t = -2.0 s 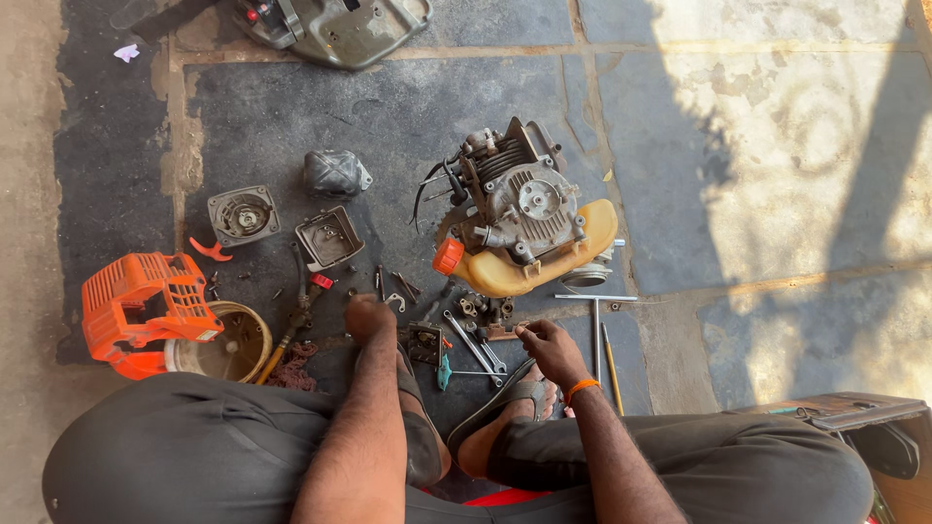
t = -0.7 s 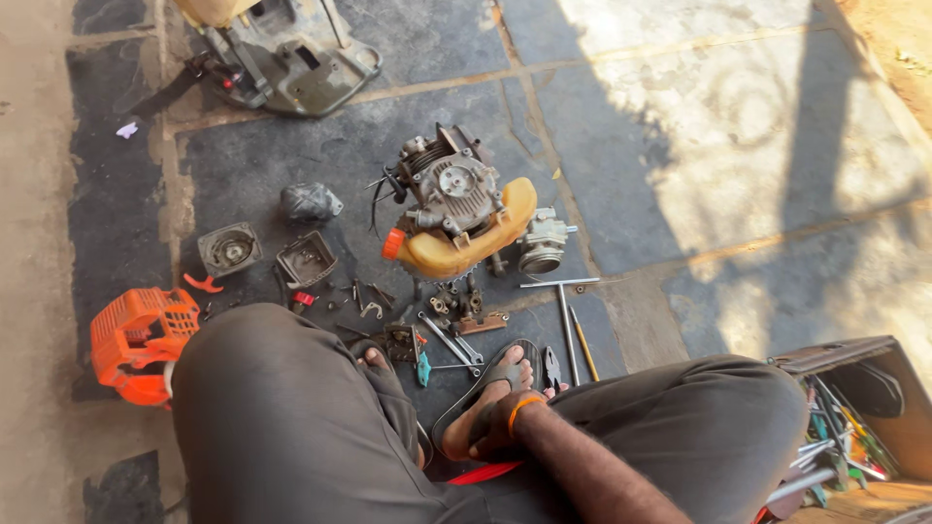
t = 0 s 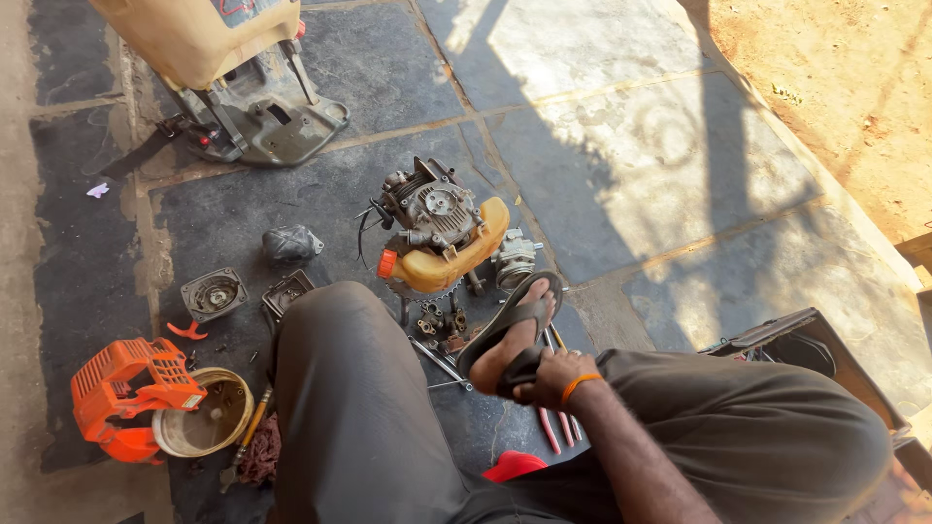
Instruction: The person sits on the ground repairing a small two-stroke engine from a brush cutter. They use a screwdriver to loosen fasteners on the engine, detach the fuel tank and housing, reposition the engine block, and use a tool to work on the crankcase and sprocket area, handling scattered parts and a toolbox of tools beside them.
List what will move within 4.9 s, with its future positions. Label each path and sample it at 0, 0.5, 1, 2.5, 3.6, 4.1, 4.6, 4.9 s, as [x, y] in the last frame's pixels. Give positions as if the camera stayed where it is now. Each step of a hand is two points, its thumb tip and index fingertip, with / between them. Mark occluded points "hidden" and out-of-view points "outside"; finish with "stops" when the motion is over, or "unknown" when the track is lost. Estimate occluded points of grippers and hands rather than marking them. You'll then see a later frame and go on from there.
yellow fuel tank with orange cap: [449, 262] [449, 262] [454, 261] [504, 345] [449, 257] [345, 303] [121, 269] [140, 274]
small metal engine block: [431, 208] [431, 208] [431, 208] [385, 234] [385, 226] [373, 229] stops
left hand: [240, 380]/[264, 385] [229, 371]/[262, 376] [148, 167]/[195, 180] [430, 197]/[407, 177] [387, 228]/[373, 226] [301, 333]/[311, 335] [117, 275]/[101, 295] [133, 285]/[106, 311]
right hand: [515, 396]/[551, 360] [565, 219]/[581, 219] [503, 210]/[488, 231] [555, 317]/[521, 316] [494, 234]/[479, 219] [412, 270]/[403, 253] unknown

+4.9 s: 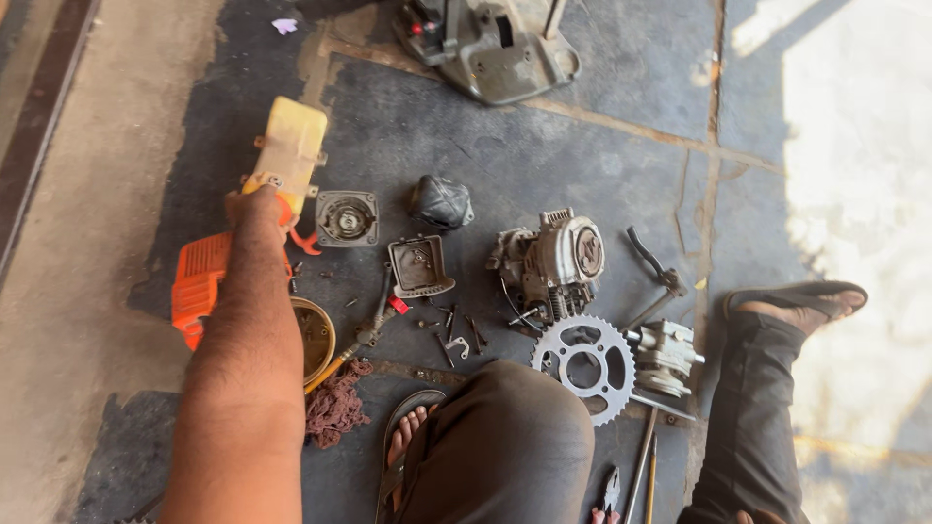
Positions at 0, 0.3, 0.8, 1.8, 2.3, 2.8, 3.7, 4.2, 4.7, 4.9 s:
small metal engine block: [550, 266] [550, 266] [561, 266] [550, 263] [550, 263] [550, 263] [559, 258] [564, 209] [600, 342] [628, 362]
left hand: [278, 170]/[240, 178] [318, 174]/[265, 185] [571, 274]/[570, 196] [446, 224]/[449, 215] [409, 205]/[403, 199] [425, 183]/[409, 162] [550, 280]/[575, 204] [573, 207]/[550, 128] [598, 317]/[572, 213] [607, 375]/[612, 269]
right hand: [733, 479]/[760, 478] [730, 501]/[757, 502] [719, 506]/[744, 503] [722, 511]/[742, 512] unknown

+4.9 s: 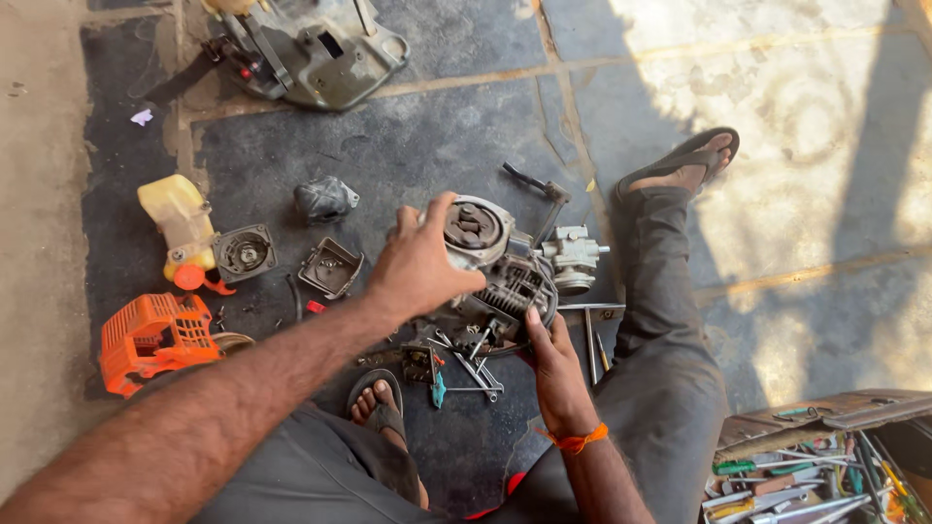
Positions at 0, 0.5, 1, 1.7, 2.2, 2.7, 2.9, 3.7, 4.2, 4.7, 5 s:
small metal engine block: [485, 266] [494, 274] [488, 258] [479, 301] [475, 312] [481, 293] [496, 297] [507, 300] [507, 292] stops
teal T-handle screwdriver: [447, 389] [447, 389] [447, 389] [447, 389] [447, 389] [447, 389] [447, 389] [447, 389] [440, 387] [532, 338] [595, 304]
left hand: [475, 285]/[446, 196] [487, 318]/[474, 211] [488, 270]/[444, 186] [467, 229]/[435, 250] [488, 272]/[444, 269] [474, 262]/[420, 253] [491, 279]/[458, 281] [510, 292]/[497, 204] [502, 294]/[490, 212] [510, 294]/[480, 206] [517, 291]/[473, 206]
right hand: [537, 313]/[521, 300] [532, 333]/[528, 306] [536, 303]/[529, 287] [542, 264]/[538, 296] [538, 280]/[535, 301] [501, 227]/[510, 217] [484, 229]/[490, 210] [613, 275]/[605, 283] [454, 396]/[455, 380] [515, 385]/[512, 384] [598, 322]/[581, 317]

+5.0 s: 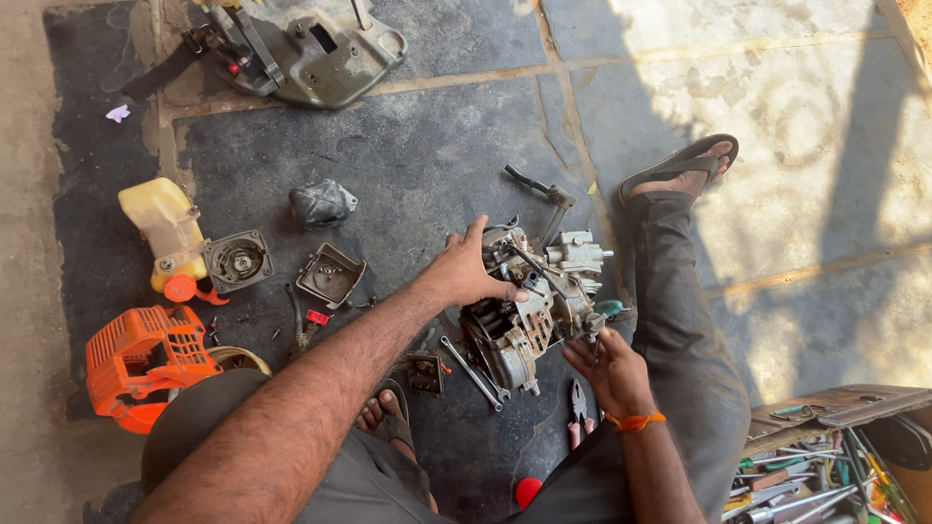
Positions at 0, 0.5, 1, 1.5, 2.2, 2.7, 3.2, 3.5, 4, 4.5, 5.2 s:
small metal engine block: [517, 303] [521, 298] [493, 290] [489, 290] [486, 295] [480, 292] [481, 288] [481, 288] [481, 288] [483, 287] [479, 278]
teal T-handle screwdriver: [604, 311] [604, 281] [567, 262] [615, 323] [576, 390] [596, 353] [590, 321] [596, 304] [575, 296] [577, 296] [529, 292]
left hand: [530, 301]/[480, 213] [521, 297]/[495, 219] [489, 284]/[458, 206] [514, 275]/[482, 200] [477, 258]/[492, 219] [480, 222]/[474, 216] [415, 178]/[424, 188] [390, 196]/[389, 201] [470, 202]/[435, 163] [478, 240]/[455, 199] [501, 297]/[445, 223]
right hand: [604, 327]/[587, 322] [600, 295]/[580, 285] [571, 275]/[559, 276] [642, 318]/[609, 307] [564, 395]/[559, 354] [585, 363]/[601, 310] [595, 329]/[599, 303] [600, 314]/[608, 290] [582, 300]/[588, 268] [582, 301]/[585, 273] [519, 280]/[542, 293]

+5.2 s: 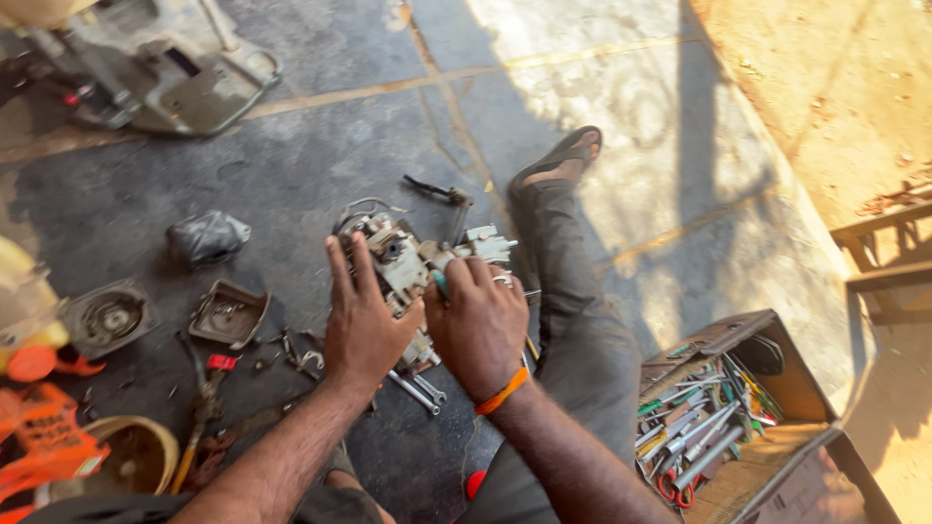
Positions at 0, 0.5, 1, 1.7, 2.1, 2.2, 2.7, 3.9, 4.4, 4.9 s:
small metal engine block: [390, 279] [394, 274] [392, 269] [401, 262] [389, 268] stops
teal T-handle screwdriver: [438, 278] [439, 272] [436, 284] [448, 299] [469, 296] [469, 289] hidden [473, 272] [453, 277] [476, 277]
left hand: [418, 298]/[349, 235] [408, 303]/[350, 238] [404, 304]/[363, 234] [405, 294]/[358, 227] [410, 290]/[367, 224] [413, 289]/[371, 223] [418, 286]/[374, 222] [417, 286]/[365, 228] [415, 285]/[365, 229] [423, 286]/[377, 246]
right hand: [431, 275]/[455, 284] [428, 268]/[451, 276] [430, 290]/[441, 273] [428, 315]/[447, 253] [470, 285]/[473, 269] [471, 278]/[468, 265] [476, 289]/[453, 268] [469, 306]/[461, 277] [471, 299]/[461, 261] [474, 300]/[472, 263]

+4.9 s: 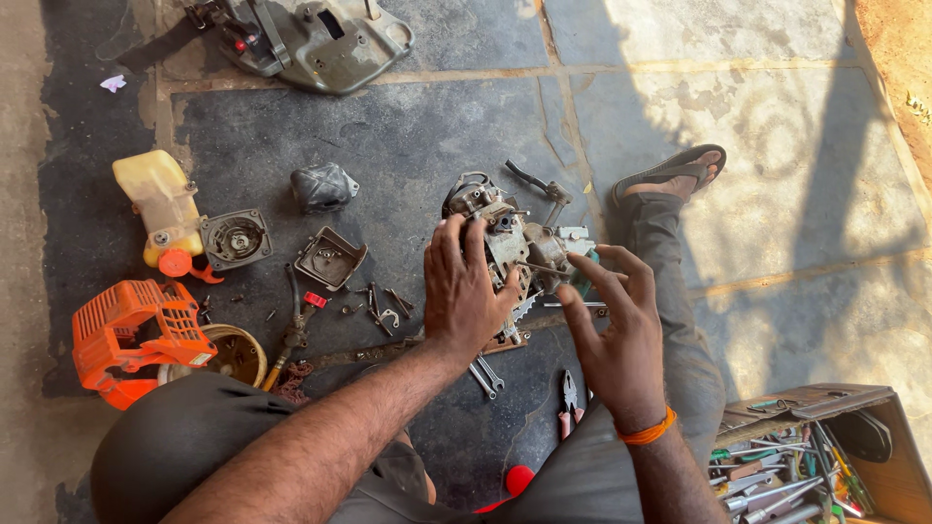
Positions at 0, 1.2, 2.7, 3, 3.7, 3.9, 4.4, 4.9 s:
left hand: [513, 271]/[481, 222] [517, 268]/[517, 253] stops
right hand: [569, 294]/[576, 257] [576, 282]/[564, 261] [568, 290]/[583, 254] [569, 284]/[543, 277] [568, 288]/[545, 263] [574, 281]/[595, 241] [564, 294]/[562, 229] [579, 289]/[552, 277]

